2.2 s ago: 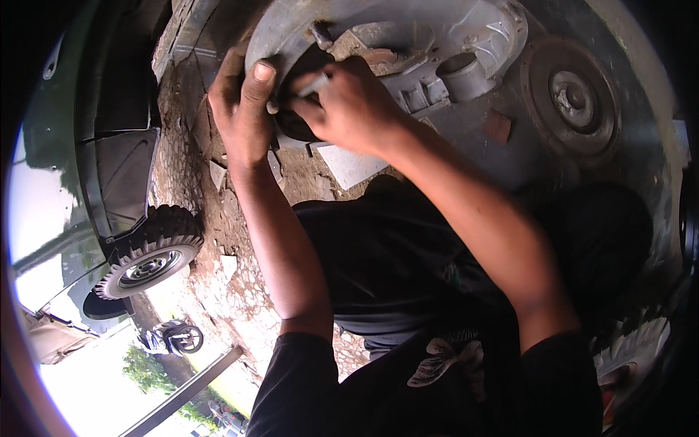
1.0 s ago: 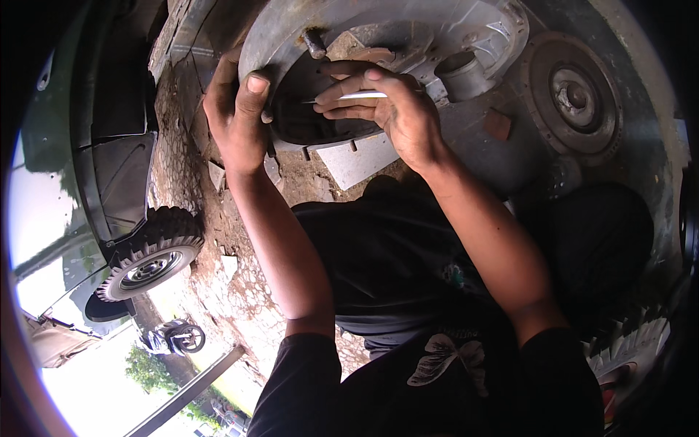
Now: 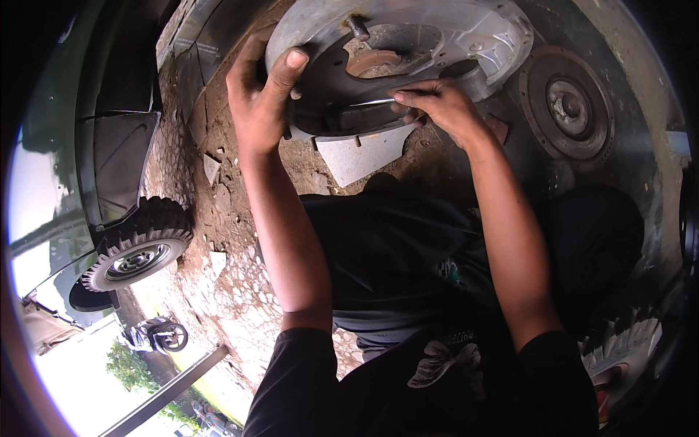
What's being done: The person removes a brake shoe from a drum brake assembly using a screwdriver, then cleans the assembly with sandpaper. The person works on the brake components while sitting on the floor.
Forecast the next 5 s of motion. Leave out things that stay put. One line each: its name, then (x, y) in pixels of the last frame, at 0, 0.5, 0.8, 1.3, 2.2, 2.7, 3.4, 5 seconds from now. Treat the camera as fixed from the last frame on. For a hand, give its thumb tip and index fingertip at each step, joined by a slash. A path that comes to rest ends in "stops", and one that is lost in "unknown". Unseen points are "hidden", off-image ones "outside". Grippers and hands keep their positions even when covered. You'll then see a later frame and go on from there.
gray cast metal drum housing: (395, 57) (394, 58) (396, 58) (393, 59) (404, 54) (401, 55) (416, 46) (468, 10)
slim silver screwdriver: (371, 103) (357, 119) (349, 123) (349, 135) (433, 121) (487, 117) (504, 77) (503, 75)
left hand: (302, 50)/(294, 32) (300, 51)/(291, 31) (296, 53)/(288, 35) (296, 59)/(285, 40) (328, 60)/(302, 37) (313, 46)/(285, 29) (347, 61)/(296, 13) (394, 17)/outside
right hand: (394, 103)/(389, 96) (369, 127)/(351, 108) (358, 132)/(342, 116) (362, 138)/(344, 128) (355, 119)/(357, 123) (496, 129)/(487, 110) (504, 78)/(486, 65) (513, 62)/(509, 55)

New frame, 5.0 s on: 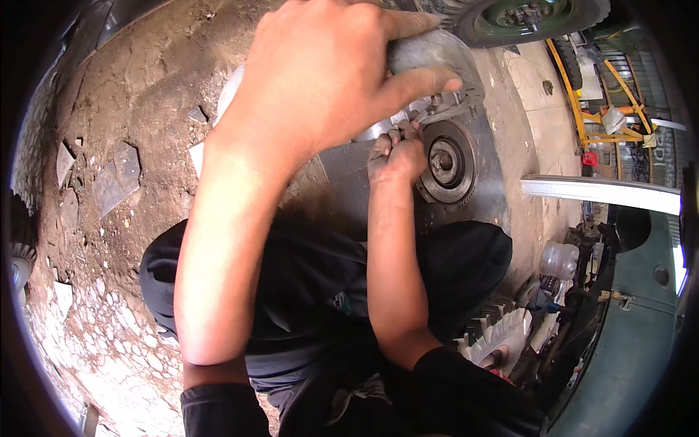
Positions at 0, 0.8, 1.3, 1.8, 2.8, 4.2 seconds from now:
gray cast metal drum housing: (410, 68) (409, 56) (410, 55) (421, 53) (361, 87) (361, 87)
slim silver screwdriver: (408, 126) (390, 149) (445, 99) (408, 123) (463, 84) (337, 149)
reddish-brown sandpaper piece: (376, 169) (376, 169) (376, 169) (376, 169) (376, 169) (321, 181)
left hand: (429, 71)/(390, 19) (441, 62)/(402, 11) (441, 61)/(399, 12) (424, 56)/(389, 16) (177, 84)/(191, 81) (334, 193)/(332, 176)
right hand: (423, 118)/(420, 111) (420, 118)/(422, 105) (437, 100)/(434, 85) (426, 100)/(426, 88) (469, 81)/(449, 69) (359, 151)/(358, 149)

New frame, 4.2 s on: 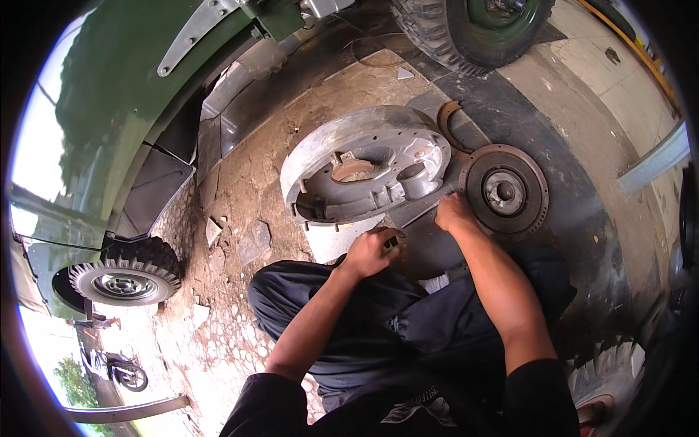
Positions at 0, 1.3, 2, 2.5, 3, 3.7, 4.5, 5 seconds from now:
reddish-brown sandpaper piece: (393, 239) (376, 212) (333, 211) (443, 85) (424, 103) (437, 144) (441, 129) (418, 142)
left hand: (402, 247)/(402, 234) (367, 212)/(367, 206) (317, 206)/(319, 201) (346, 182)/(329, 166) (382, 131)/(371, 109) (389, 158)/(381, 147) (400, 174)/(389, 140) (389, 183)/(382, 154)
right hand: (440, 210)/(442, 208) (370, 207)/(367, 201) (330, 208)/(328, 196) (427, 91)/(429, 79) (395, 101)/(394, 98) (414, 140)/(413, 126) (414, 134)/(415, 117) (382, 149)/(392, 106)

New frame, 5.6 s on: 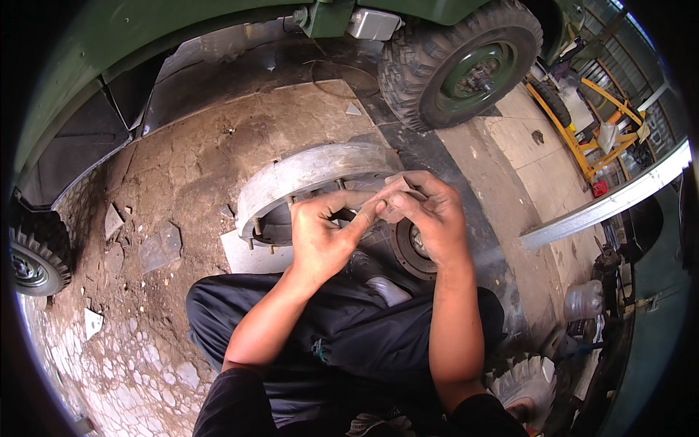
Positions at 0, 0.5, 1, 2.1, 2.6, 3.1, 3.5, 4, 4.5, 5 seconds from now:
gray cast metal drum housing: (308, 184) (308, 184) (308, 184) (308, 184) (326, 180) (322, 180) (325, 181) (325, 179) (319, 179) (326, 185)
reddish-brown sandpaper piece: (395, 194) (392, 200) (385, 199) (397, 201) (374, 161) (373, 164) (371, 170) (360, 142) (376, 162) (379, 145)
left hand: (377, 207)/(377, 197) (375, 213)/(376, 209) (368, 208)/(369, 209) (359, 226)/(362, 199) (350, 189)/(314, 148) (347, 189)/(315, 150) (345, 191)/(315, 152) (347, 190)/(316, 150) (348, 185)/(313, 150) (346, 182)/(313, 148)
right hand: (395, 197)/(390, 178) (392, 197)/(397, 189) (378, 203)/(383, 183) (389, 204)/(391, 186) (362, 164)/(360, 149) (362, 165)/(362, 151) (357, 175)/(357, 160) (346, 152)/(348, 140) (362, 165)/(367, 154) (360, 157)/(363, 145)

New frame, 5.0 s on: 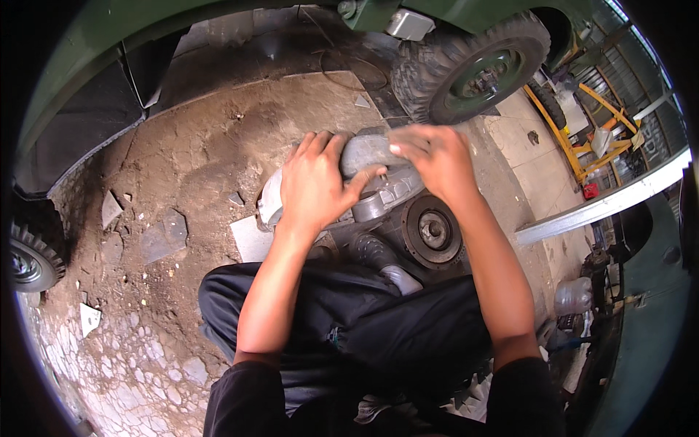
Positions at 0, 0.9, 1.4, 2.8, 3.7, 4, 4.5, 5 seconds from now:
gray cast metal drum housing: (358, 175) (350, 187) (349, 168) (343, 175) (337, 173) stops
reddish-brown sandpaper piece: (408, 140) (393, 138) (391, 150) (376, 147) (408, 158) (363, 168) (368, 163) (368, 160)
left hand: (377, 173)/(345, 138) (372, 169)/(332, 146) (375, 180)/(340, 150) (360, 180)/(337, 143) (350, 184)/(326, 142) (336, 174)/(323, 145) (322, 150)/(320, 150) (320, 149)/(320, 149)
right hand: (391, 150)/(392, 138) (385, 150)/(380, 134) (377, 153)/(376, 141) (370, 152)/(371, 141) (392, 170)/(387, 157) (362, 176)/(354, 163) (365, 171)/(358, 160) (367, 170)/(360, 157)

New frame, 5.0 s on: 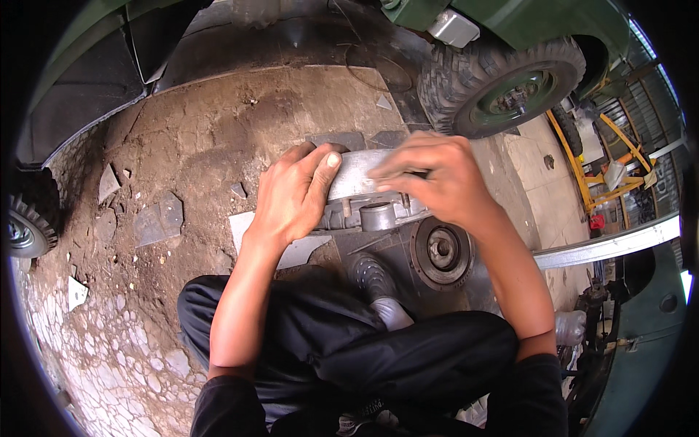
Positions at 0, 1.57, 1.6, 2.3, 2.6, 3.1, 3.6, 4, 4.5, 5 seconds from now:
gray cast metal drum housing: (352, 186) (349, 189) (350, 185) (338, 191) (367, 182) (380, 177) stops
reddish-brown sandpaper piece: (393, 175) (405, 177) (404, 172) (355, 173) (450, 163) (454, 178) (444, 176) (452, 177) (451, 176) (454, 182)
left hand: (339, 154)/(338, 152) (331, 146)/(323, 168) (332, 144)/(324, 166) (319, 139)/(316, 161) (325, 141)/(315, 160) (405, 193)/(377, 137) (399, 193)/(378, 135) (399, 193)/(380, 135) (395, 193)/(377, 135) (391, 197)/(377, 137)
right hand: (391, 185)/(385, 170) (393, 189)/(388, 174) (386, 187)/(381, 173) (352, 183)/(347, 164) (434, 172)/(432, 158) (438, 184)/(436, 171) (426, 184)/(424, 170) (433, 183)/(429, 169) (433, 184)/(431, 170) (438, 188)/(436, 173)

